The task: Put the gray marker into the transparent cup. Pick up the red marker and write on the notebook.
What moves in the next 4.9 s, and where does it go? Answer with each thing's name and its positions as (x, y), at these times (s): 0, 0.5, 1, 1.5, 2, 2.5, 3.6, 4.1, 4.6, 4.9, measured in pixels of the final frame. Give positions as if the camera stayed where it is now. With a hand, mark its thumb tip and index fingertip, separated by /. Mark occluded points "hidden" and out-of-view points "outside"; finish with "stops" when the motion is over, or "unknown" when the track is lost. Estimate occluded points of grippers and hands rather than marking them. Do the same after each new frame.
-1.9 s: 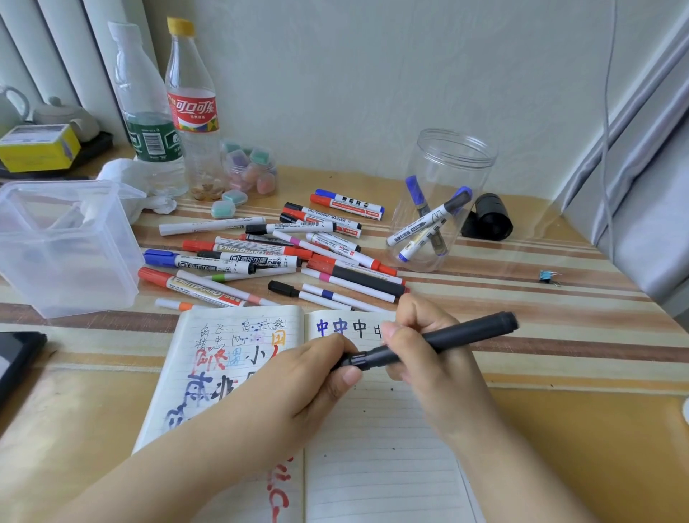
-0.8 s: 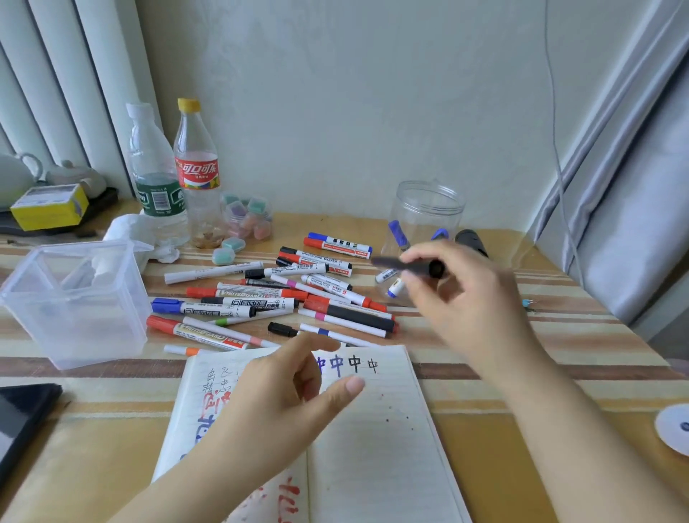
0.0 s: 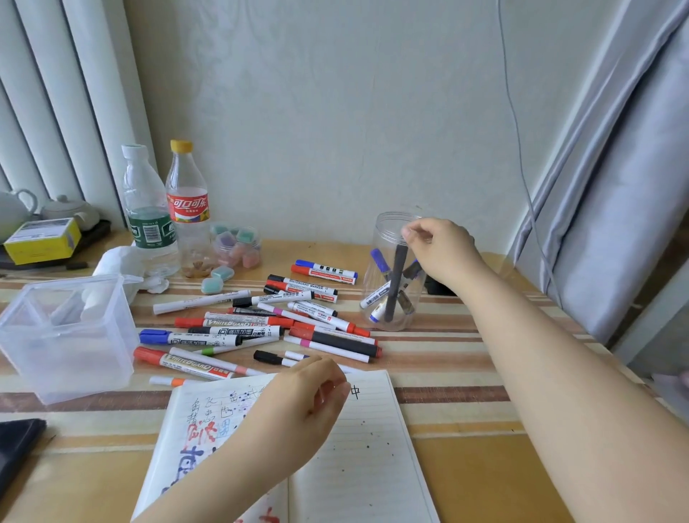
dark gray marker with red cap: (336, 342) (323, 337) (322, 339) (377, 394) (407, 392) (376, 411) (411, 343) (419, 375) (417, 381) (415, 381)
left hand: (346, 384)/(345, 394) (323, 391)/(324, 403) (295, 379)/(301, 376) (334, 379)/(331, 391) (366, 395)/(360, 421) (340, 408)/(338, 426) (402, 484)/(371, 466) (396, 459)/(374, 457) (391, 457)/(373, 444) (390, 456)/(371, 456)
right hand: (403, 227)/(400, 231) (330, 341)/(324, 327) (320, 338)/(332, 327) (383, 386)/(401, 377) (344, 396)/(355, 426) (324, 415)/(339, 389) (384, 380)/(365, 348) (381, 361)/(392, 382) (380, 370)/(398, 386) (379, 370)/(397, 387)

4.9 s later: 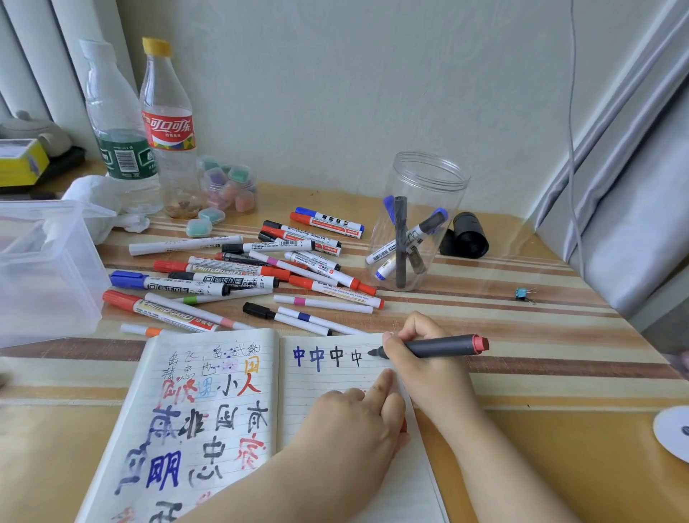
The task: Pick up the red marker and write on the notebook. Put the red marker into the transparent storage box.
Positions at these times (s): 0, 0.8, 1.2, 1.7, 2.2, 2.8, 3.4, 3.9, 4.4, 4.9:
dark gray marker with red cap: (430, 347) (429, 350) (438, 349) (435, 347) (448, 347) (436, 344) (381, 353) (363, 350) (216, 298) (118, 284)
left hand: (393, 427)/(371, 424) (392, 427)/(373, 414) (394, 429)/(375, 412) (394, 429)/(375, 413) (395, 438)/(381, 415) (316, 372)/(317, 382) (320, 399)/(302, 421) (299, 389)/(294, 396) (167, 309)/(152, 314) (68, 332)/(35, 323)
right hand: (386, 332)/(406, 353) (388, 335)/(408, 353) (396, 338)/(415, 356) (393, 330)/(411, 351) (399, 332)/(421, 354) (376, 338)/(400, 359) (323, 355)/(355, 380) (306, 349)/(330, 378) (225, 360)/(250, 382) (85, 308)/(78, 282)

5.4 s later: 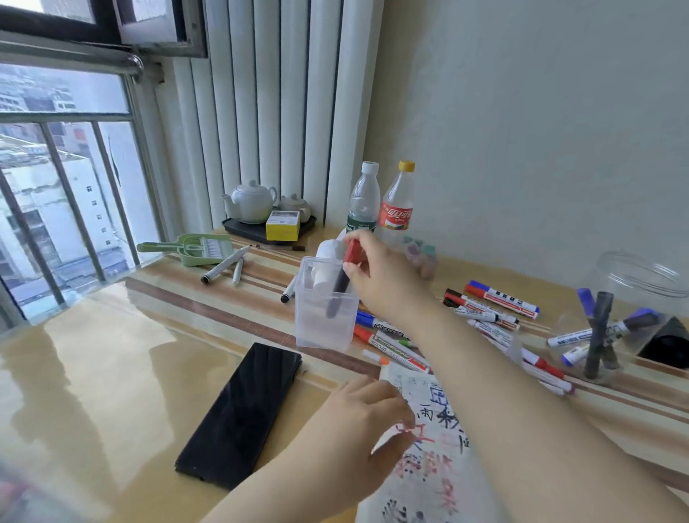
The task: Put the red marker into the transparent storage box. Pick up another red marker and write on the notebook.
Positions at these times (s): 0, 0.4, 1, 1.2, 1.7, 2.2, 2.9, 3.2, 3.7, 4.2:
dark gray marker with red cap: (344, 275) (349, 307) stops
white whiteboard marker with red cap: (535, 372) (535, 372) (535, 372) (535, 372) (535, 372) (535, 372) (535, 372) (519, 364) (544, 408) (560, 444)
open lined notebook: (458, 458) (458, 458) (458, 458) (483, 484) (509, 488) (485, 482) (494, 476) stops
right hand: (347, 259)/(340, 236) (364, 262)/(366, 235) (563, 448)/(564, 400) (570, 459)/(552, 413) (534, 445)/(526, 382) (517, 433)/(500, 396) (512, 366)/(503, 359) (512, 361)/(512, 353) (531, 397)/(516, 382) (537, 449)/(540, 459)

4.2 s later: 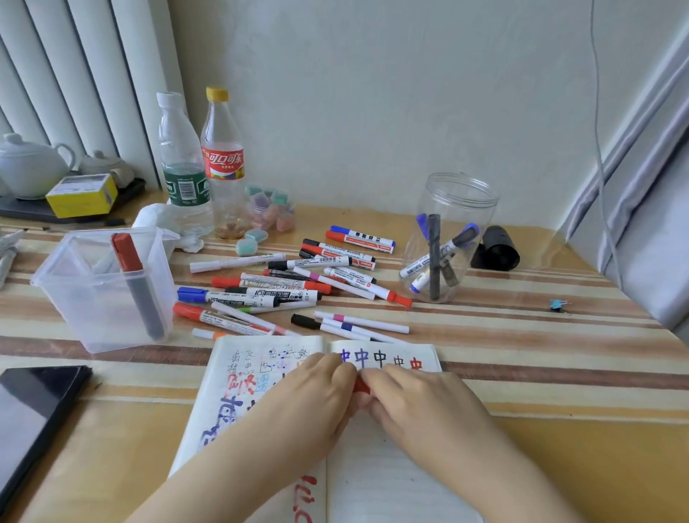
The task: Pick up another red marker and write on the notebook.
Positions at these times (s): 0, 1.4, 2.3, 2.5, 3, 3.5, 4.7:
white whiteboard marker with red cap: (377, 386) (370, 408) (368, 416) (369, 417) (371, 411) (362, 422) (362, 423)
left hand: (371, 383)/(344, 402) (365, 410)/(350, 421) (372, 410)/(343, 428) (366, 408)/(342, 426) (369, 398)/(347, 402) (365, 417)/(339, 421) (360, 412)/(338, 410)
right hand: (368, 392)/(376, 399) (355, 413)/(364, 409) (363, 416)/(382, 423) (360, 419)/(380, 424) (344, 398)/(362, 392) (348, 420)/(371, 424) (333, 415)/(343, 399)

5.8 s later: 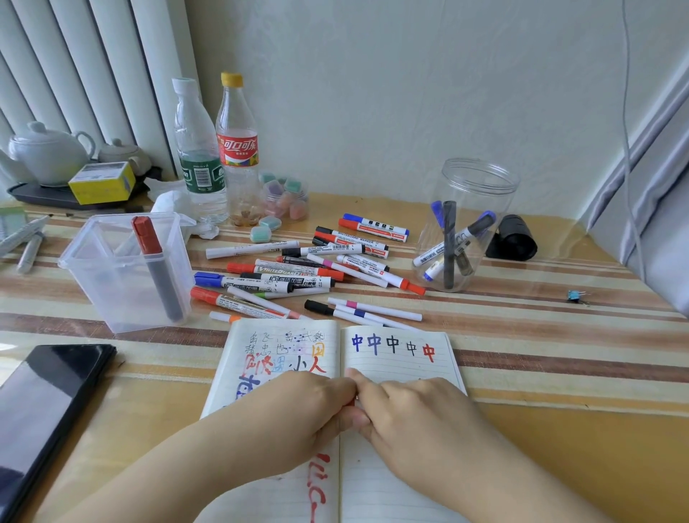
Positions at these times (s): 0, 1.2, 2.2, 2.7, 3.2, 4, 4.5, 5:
white whiteboard marker with red cap: (369, 404) (390, 366) (483, 343) (408, 359) (407, 367) (417, 367) (413, 364) (440, 357)
left hand: (372, 417)/(348, 406) (360, 398)/(338, 407) (412, 441)/(405, 419) (373, 412)/(354, 435) (371, 411)/(353, 433) (375, 404)/(353, 431) (379, 411)/(357, 425) (342, 355)/(342, 356)
right hand: (358, 419)/(360, 404) (352, 360)/(359, 325) (438, 317)/(435, 339) (364, 341)/(379, 362) (368, 350)/(387, 370) (380, 354)/(397, 371) (374, 344)/(394, 365) (384, 331)/(412, 362)

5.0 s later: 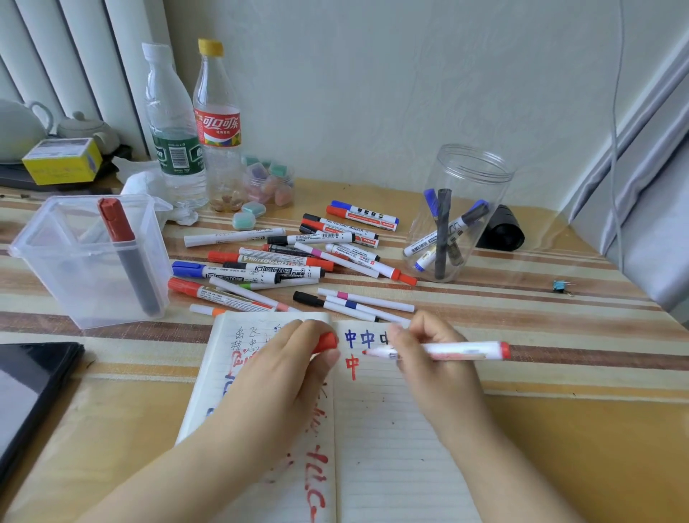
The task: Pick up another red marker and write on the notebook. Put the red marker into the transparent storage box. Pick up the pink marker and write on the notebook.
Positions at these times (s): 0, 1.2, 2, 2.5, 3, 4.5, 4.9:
white whiteboard marker with red cap: (439, 352) (425, 357) (356, 339) (284, 203) (99, 185) (136, 255) (136, 255)
thin white marker with pink band: (255, 297) (255, 297) (255, 297) (255, 297) (255, 297) (387, 279) (385, 334)
left hand: (339, 353)/(337, 352) (368, 382)/(364, 389) (369, 348)/(343, 369) (362, 377)/(342, 392) (316, 357)/(311, 370) (320, 317)/(318, 308) (345, 344)/(335, 368)
right hand: (382, 325)/(410, 357) (369, 351)/(403, 370) (351, 358)/(349, 339) (310, 177)/(312, 188) (84, 149)/(107, 182) (344, 308)/(348, 306) (382, 351)/(395, 384)

